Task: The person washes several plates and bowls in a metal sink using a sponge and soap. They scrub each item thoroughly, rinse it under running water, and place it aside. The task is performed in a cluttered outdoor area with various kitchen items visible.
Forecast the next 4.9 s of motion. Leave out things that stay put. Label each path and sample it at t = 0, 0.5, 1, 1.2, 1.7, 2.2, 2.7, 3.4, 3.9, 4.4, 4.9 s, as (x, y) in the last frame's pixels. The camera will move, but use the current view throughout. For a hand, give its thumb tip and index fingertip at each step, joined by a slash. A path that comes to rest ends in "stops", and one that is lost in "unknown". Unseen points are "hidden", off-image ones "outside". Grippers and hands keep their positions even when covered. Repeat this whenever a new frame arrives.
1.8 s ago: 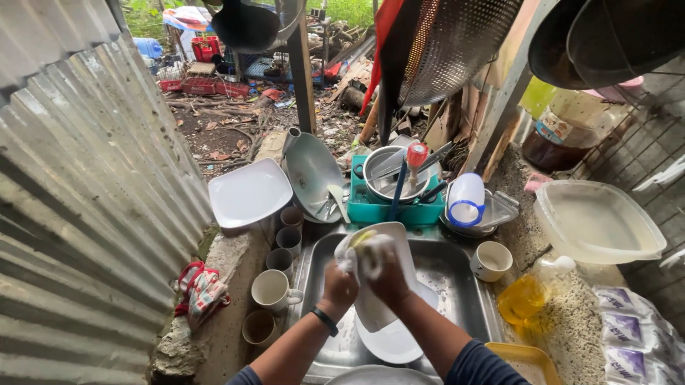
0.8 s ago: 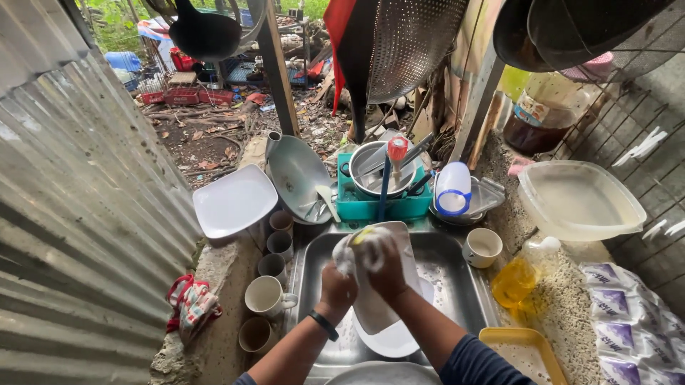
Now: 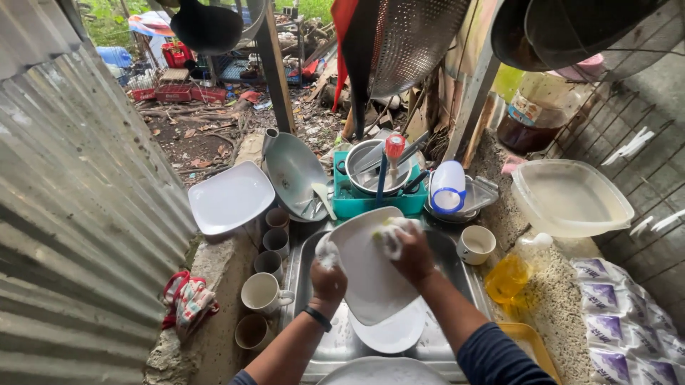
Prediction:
white square plate: (372, 265) (354, 254) (357, 250) (365, 245) (377, 270) (362, 247) (388, 265) (388, 264) (358, 246) (373, 259) (379, 245)
soapy yellow sponge: (386, 236) (394, 264) (388, 277) (358, 300) (384, 219) (394, 269) (373, 228) (375, 236) (408, 258) (364, 288) (432, 221)
left hand: (341, 258)/(331, 249) (314, 259)/(303, 251) (318, 251)/(303, 245) (325, 248)/(309, 241) (339, 259)/(338, 259) (326, 237)/(325, 229) (350, 245)/(353, 241) (350, 235)/(352, 236) (323, 232)/(319, 225) (327, 236)/(329, 245) (357, 269)/(358, 262)
right hand: (382, 245)/(387, 237) (387, 273)/(393, 268) (387, 286)/(389, 279) (351, 311)/(355, 302) (381, 226)/(382, 225) (387, 272)/(390, 271) (363, 233)/(365, 233) (366, 238)/(370, 238) (407, 272)/(400, 257) (371, 304)/(362, 294) (407, 223)/(420, 216)

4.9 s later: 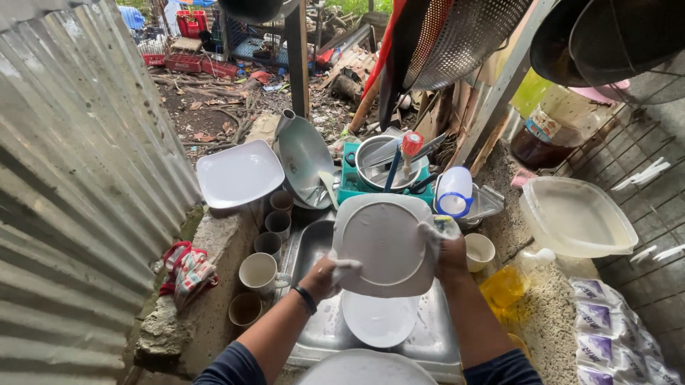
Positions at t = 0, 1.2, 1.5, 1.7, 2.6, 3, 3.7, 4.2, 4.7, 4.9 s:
white square plate: (384, 245) (391, 258) (387, 243) (397, 240) (385, 220) (385, 222) (364, 204) (369, 211) (377, 217) (375, 221)
soapy yellow sponge: (441, 228) (396, 224) (419, 206) (365, 232) (425, 241) (437, 206) (394, 241) (360, 246) (356, 247) (362, 258)
left hand: (359, 266)/(360, 259) (381, 284)/(374, 284) (381, 280)/(365, 285) (374, 276)/(363, 275) (374, 262)/(364, 265) (359, 259)/(380, 253) (360, 240)/(358, 231) (348, 245)/(355, 232) (349, 228)/(370, 225) (354, 252)/(355, 249)
right hand: (415, 227)/(429, 221) (397, 230)/(398, 216) (411, 209)/(412, 198) (355, 244)/(350, 230) (428, 237)/(421, 230) (433, 206)/(435, 196) (390, 250)/(390, 236) (362, 271)/(353, 253) (353, 277)/(350, 263) (362, 283)/(354, 272)

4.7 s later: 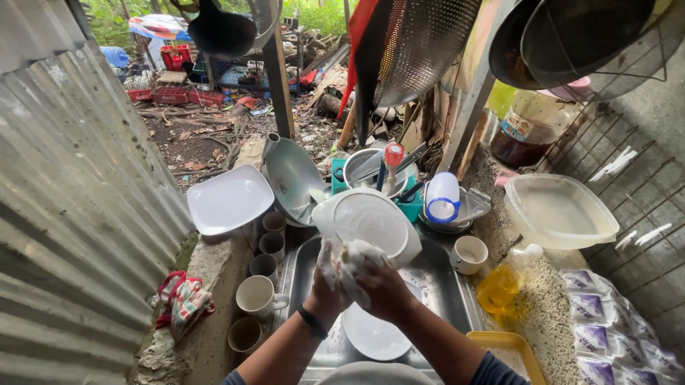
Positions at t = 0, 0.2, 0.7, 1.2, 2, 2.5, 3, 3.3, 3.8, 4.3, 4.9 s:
white square plate: (366, 228) (365, 233) (382, 255) (374, 288) (375, 327) stops
white square plate: (229, 200) (229, 200) (229, 200) (229, 200) (229, 200) (229, 203) (245, 212) (309, 228) (348, 263) (357, 254) (409, 268)
soapy yellow sponge: (349, 260) (355, 270) (353, 242) (418, 275) (430, 315) (392, 348) (414, 314) (502, 335) (487, 372) (497, 360) (381, 255)
left hand: (341, 242)/(361, 237) (348, 264)/(349, 262) (372, 308)/(369, 286) (356, 321)/(361, 318) (320, 296)/(341, 296) (206, 234)/(203, 239) (207, 223)/(211, 225) (288, 254)/(278, 253) (318, 287)/(315, 275) (327, 288)/(328, 268) (378, 293)/(381, 263)
right hand: (349, 290)/(344, 276) (358, 295)/(349, 285) (355, 258)/(344, 238) (404, 276)/(410, 273) (421, 319)/(430, 308) (387, 368)/(386, 338) (409, 322)/(411, 307) (490, 340)/(503, 320) (485, 376)/(489, 357) (496, 359)/(496, 349) (385, 269)/(382, 249)

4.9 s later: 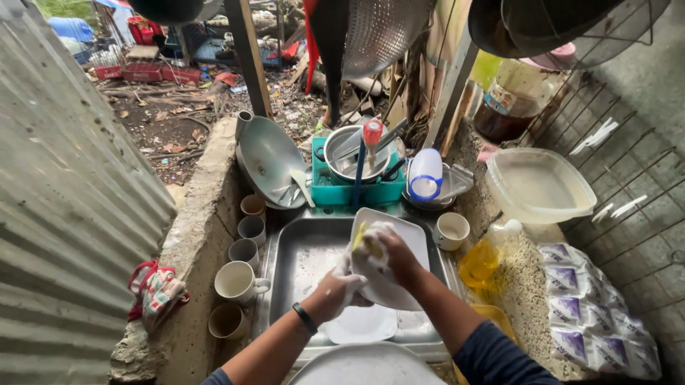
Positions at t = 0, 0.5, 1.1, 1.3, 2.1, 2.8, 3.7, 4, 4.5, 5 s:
white square plate: (391, 259) (388, 253) (382, 249) (378, 244) (374, 234) (337, 227) (352, 235) (367, 240) (363, 240) (364, 226)
soapy yellow sponge: (365, 242) (355, 230) (390, 218) (381, 223) (348, 244) (356, 260) (379, 225) (332, 224) (357, 208) (332, 233)
left hand: (361, 282)/(365, 251) (360, 279)/(366, 242) (357, 287)/(351, 233) (350, 282)/(351, 227) (342, 241)/(341, 223) (303, 240)/(309, 245) (317, 250)/(323, 246) (325, 258)/(331, 253) (326, 250)/(334, 243) (319, 244)/(323, 234)
right hand: (370, 255)/(366, 235) (358, 236)/(358, 225) (386, 226)/(385, 217) (378, 231)/(376, 216) (348, 255)/(340, 246) (361, 272)/(357, 266) (382, 231)/(377, 218) (335, 237)/(329, 221) (364, 217)/(354, 206) (331, 241)/(329, 233)

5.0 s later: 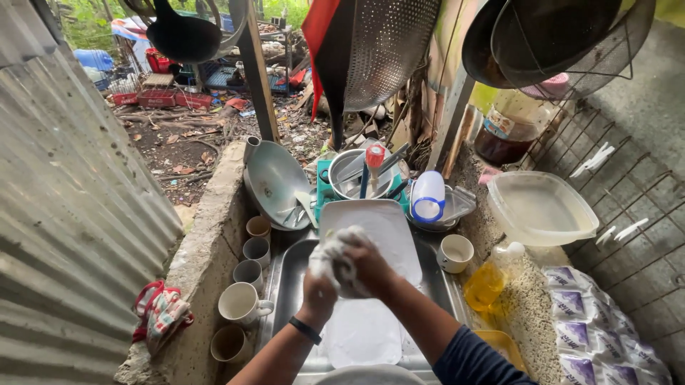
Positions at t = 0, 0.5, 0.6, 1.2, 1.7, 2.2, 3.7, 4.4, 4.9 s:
white square plate: (369, 246) (369, 263) (377, 264) (365, 264) (386, 273) (378, 266) (347, 229) (339, 242) (339, 237)
soapy yellow sponge: (337, 252) (385, 231) (359, 240) (398, 238) (350, 253) (343, 252) (340, 258) (389, 230) (385, 242)
left hand: (324, 264)/(328, 254) (327, 270)/(336, 274) (334, 269)/(344, 269) (333, 264)/(330, 254) (376, 288)/(371, 262) (371, 288)/(362, 276) (319, 246)/(335, 241) (342, 287)/(343, 273) (335, 268)/(338, 250)
right hand: (336, 261)/(334, 252) (384, 243)/(377, 236) (363, 249)/(353, 239) (381, 261)/(384, 257) (349, 259)/(352, 242) (345, 254)/(339, 237) (347, 278)/(332, 257) (381, 237)/(385, 226) (376, 248)/(395, 231)

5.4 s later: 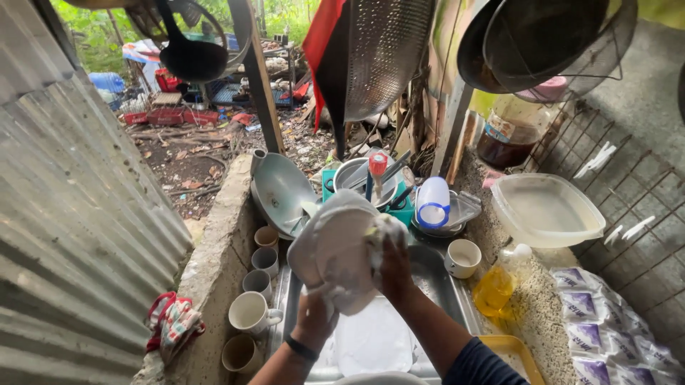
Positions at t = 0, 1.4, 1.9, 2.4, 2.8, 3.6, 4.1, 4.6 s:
white square plate: (339, 250) (426, 298) (406, 325) (372, 331) (363, 319) (377, 325) stops
soapy yellow sponge: (378, 234) (487, 312) (459, 339) (503, 377) (507, 354) (505, 369) (489, 372) (501, 376)
left hand: (338, 297)/(344, 295) (365, 301)/(364, 295) (388, 372)/(374, 361) (345, 366)/(338, 354) (338, 352)/(331, 343) (349, 345)/(343, 344) (342, 334)/(334, 326) (342, 323)/(340, 323)
right hand: (372, 254)/(376, 228) (471, 306)/(472, 308) (451, 329)/(462, 324) (505, 377)/(505, 360) (502, 351)/(508, 340) (501, 367)/(506, 352) (485, 384)/(493, 351) (407, 341)/(415, 334)

